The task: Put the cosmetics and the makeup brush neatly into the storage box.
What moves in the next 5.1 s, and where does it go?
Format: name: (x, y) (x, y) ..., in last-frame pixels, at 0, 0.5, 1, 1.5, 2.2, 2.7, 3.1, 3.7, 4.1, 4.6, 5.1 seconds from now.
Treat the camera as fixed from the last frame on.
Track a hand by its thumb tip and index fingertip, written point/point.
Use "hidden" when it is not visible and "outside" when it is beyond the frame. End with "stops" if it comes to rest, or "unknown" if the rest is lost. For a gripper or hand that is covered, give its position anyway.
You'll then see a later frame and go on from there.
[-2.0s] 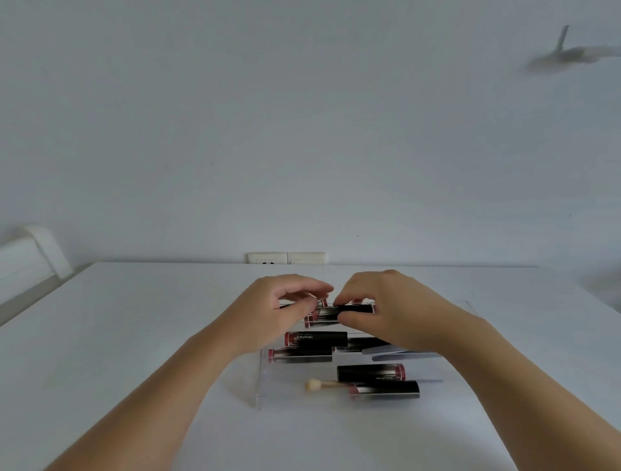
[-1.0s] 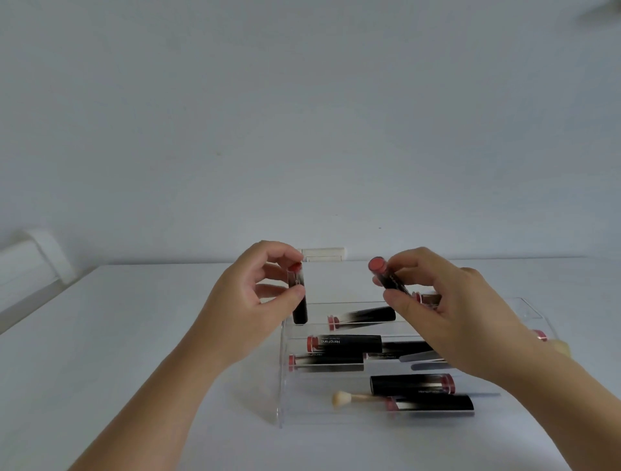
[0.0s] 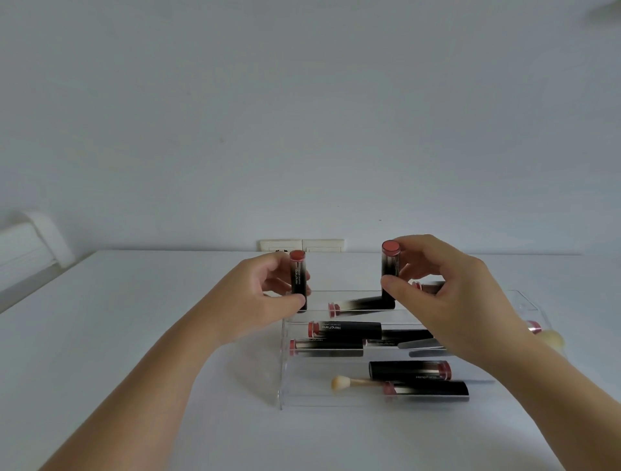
black lipstick tube with pink end: (389, 270) (339, 251) (319, 280) stops
black lipstick tube with pink end: (362, 306) (362, 306) (362, 306) (362, 306) (362, 306) (368, 307) (367, 307) (376, 305) (369, 288) (355, 283) (358, 284)
left hand: (301, 301)/(309, 281) (310, 302)/(313, 281) (313, 301)/(317, 273) (325, 283)/(316, 238) (325, 284)/(318, 243) (327, 293)/(326, 253) (328, 293)/(328, 255) (327, 294)/(329, 256) (326, 295)/(328, 256) (328, 298)/(328, 258) (330, 298)/(329, 255)
right hand: (386, 281)/(383, 248) (331, 256)/(343, 238) (312, 287)/(318, 266) (319, 291)/(324, 266) (352, 308)/(343, 305) (354, 307)/(349, 305) (364, 301)/(353, 302) (364, 314)/(325, 310) (362, 291)/(336, 269) (339, 290)/(347, 258) (334, 299)/(348, 271)

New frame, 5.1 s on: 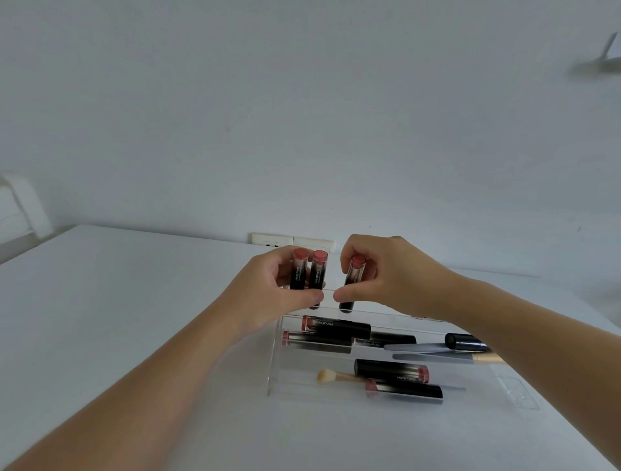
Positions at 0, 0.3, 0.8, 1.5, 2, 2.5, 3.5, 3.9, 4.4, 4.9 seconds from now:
black lipstick tube with pink end: (352, 284) (345, 283) (345, 284) (334, 282) stops
left hand: (326, 294)/(328, 254) (323, 297)/(328, 257) (321, 295)/(327, 255) (320, 297)/(325, 272) (320, 297)/(328, 272) (318, 298)/(326, 275) (320, 296)/(326, 272) (314, 295)/(320, 268) (315, 297)/(321, 269) (292, 266)/(313, 250)
right hand: (328, 296)/(344, 271) (321, 295)/(338, 271) (337, 296)/(327, 256) (336, 292)/(316, 223) (334, 292)/(315, 221) (333, 293)/(315, 223) (329, 297)/(316, 226) (332, 294)/(318, 225) stops

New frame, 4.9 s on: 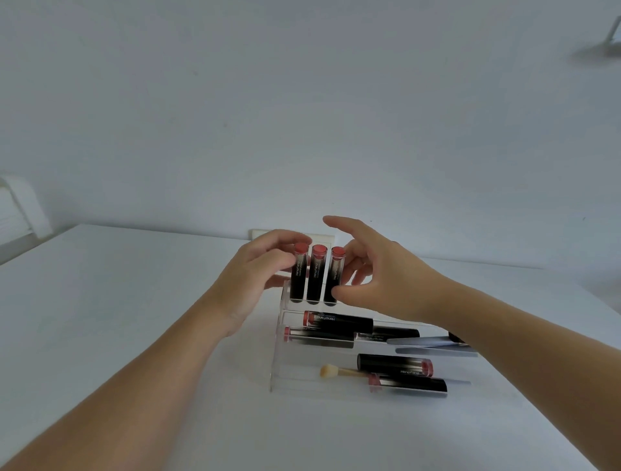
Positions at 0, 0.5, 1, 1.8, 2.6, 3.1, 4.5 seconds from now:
black lipstick tube with red end: hidden (439, 295) (426, 293) (388, 264) (375, 282) (364, 280) (355, 278)
left hand: (292, 261)/(314, 245) (283, 243)/(295, 219) (292, 256)/(306, 228) (295, 257)/(308, 230) (300, 260)/(312, 242) (302, 262)/(311, 235) (328, 303)/(331, 290)
right hand: (334, 290)/(321, 219) (407, 293)/(393, 279) (405, 294)/(397, 290) (381, 240)/(379, 235) (372, 284)/(360, 257) (364, 281)/(359, 256) (353, 292)/(340, 253)

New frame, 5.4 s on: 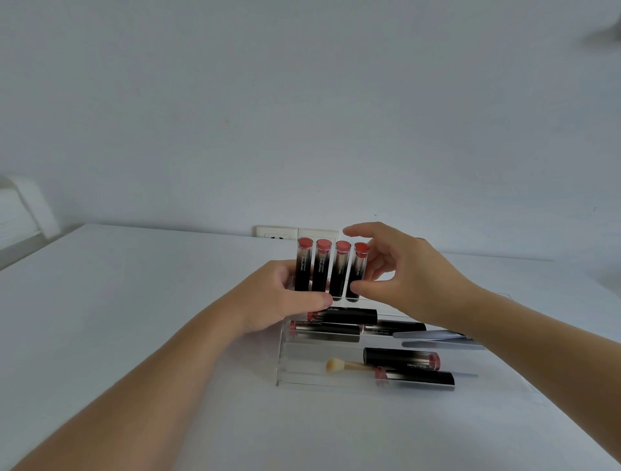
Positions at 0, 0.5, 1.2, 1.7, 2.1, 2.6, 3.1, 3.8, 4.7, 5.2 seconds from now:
black lipstick tube with rose end: (325, 331) (325, 331) (325, 331) (325, 331) (325, 331) (325, 331) (327, 331) (324, 318) (304, 303) (305, 300)
black lipstick tube with orange-red end: (343, 316) (343, 316) (343, 316) (343, 316) (343, 316) (343, 316) (349, 316) (364, 310) (386, 284) (366, 295)
left hand: (333, 295)/(337, 284) (332, 295)/(336, 285) (332, 296)/(334, 286) (336, 294)/(336, 277) (298, 280)/(286, 257) (307, 309)/(306, 314) (310, 318)/(300, 324) (312, 298)/(299, 301) (302, 291)/(327, 280) (297, 309)/(317, 262)
right hand: (352, 286)/(340, 235) (351, 290)/(340, 236) (426, 296)/(420, 285) (427, 300)/(415, 287) (380, 309)/(375, 308) (348, 307)/(354, 308) (359, 314)/(363, 310) (370, 310)/(380, 310) (396, 299)/(380, 295) (368, 315)/(359, 299)

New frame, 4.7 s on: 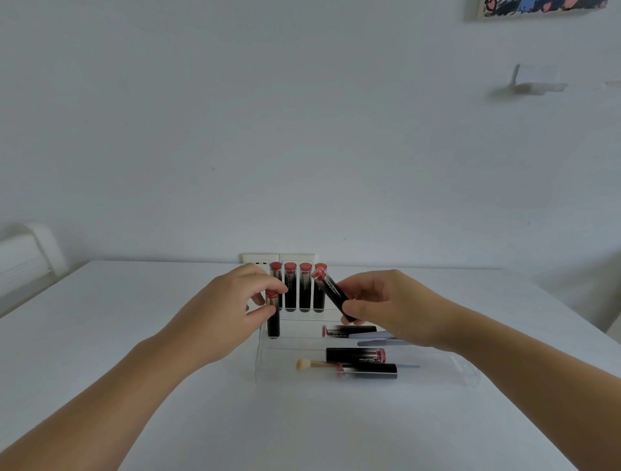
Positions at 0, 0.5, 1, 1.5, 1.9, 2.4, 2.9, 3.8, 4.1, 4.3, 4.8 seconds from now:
black lipstick tube with orange-red end: (334, 294) (320, 304) (297, 311) (293, 311) (291, 315) stops
left hand: (274, 305)/(291, 294) (272, 320)/(283, 281) (278, 324)/(280, 284) (275, 323)/(276, 280) (275, 324)/(275, 280) (275, 324)/(275, 279) stops
right hand: (343, 306)/(330, 304) (324, 320)/(315, 308) (296, 322)/(291, 318) (292, 319)/(292, 316) (294, 323)/(295, 316) (291, 320)/(295, 314) (287, 318)/(291, 314) (305, 315)/(305, 305) (331, 319)/(319, 319) (329, 323)/(310, 323) (323, 328)/(307, 328)

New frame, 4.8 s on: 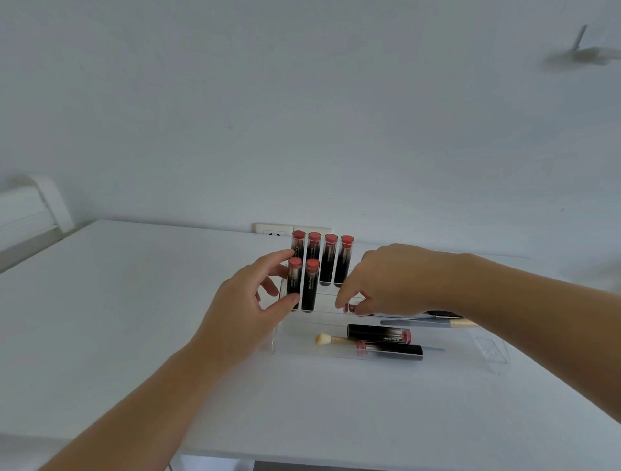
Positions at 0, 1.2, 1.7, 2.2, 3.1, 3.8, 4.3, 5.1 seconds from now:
black lipstick tube with mauve end: (364, 310) (333, 285) (328, 289) stops
black lipstick tube with pink end: (432, 286) (432, 286) (432, 286) (432, 286) (432, 286) (432, 286) (426, 288) (371, 290)
right hand: (345, 304)/(327, 303) (336, 269)/(335, 266) (332, 272)/(328, 270) (332, 275)/(329, 271) (335, 273)/(340, 268) (409, 290)/(399, 280) (403, 283)/(390, 274) (367, 261)/(363, 249)

